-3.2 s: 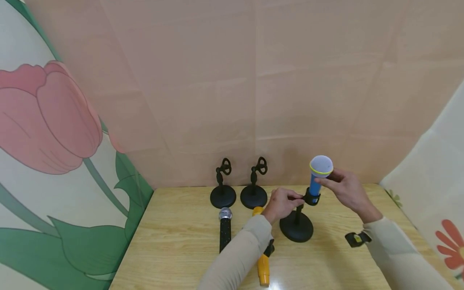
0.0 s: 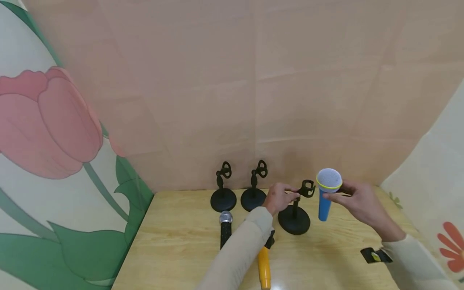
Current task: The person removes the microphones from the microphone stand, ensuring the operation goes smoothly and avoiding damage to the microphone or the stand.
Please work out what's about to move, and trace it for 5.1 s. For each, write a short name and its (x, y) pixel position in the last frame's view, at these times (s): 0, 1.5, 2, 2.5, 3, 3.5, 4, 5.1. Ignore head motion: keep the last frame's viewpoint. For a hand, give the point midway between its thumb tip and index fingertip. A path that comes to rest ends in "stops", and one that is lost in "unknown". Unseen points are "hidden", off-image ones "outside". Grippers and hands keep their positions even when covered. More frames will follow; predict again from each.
blue toy microphone with white head: (326, 195) (312, 229) (306, 236) (301, 237) (300, 239) (299, 239) (299, 241) hidden
black microphone stand with round base: (296, 208) (289, 191) stops
left hand: (309, 194) (299, 177) (299, 175) (298, 180) (293, 192) (283, 199) (267, 205) unknown
right hand: (335, 190) (318, 221) (311, 225) (307, 227) stops

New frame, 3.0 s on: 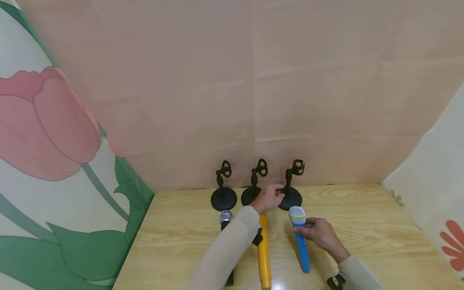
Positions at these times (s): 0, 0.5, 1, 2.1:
left hand: (293, 191) (284, 198) (267, 204) unknown

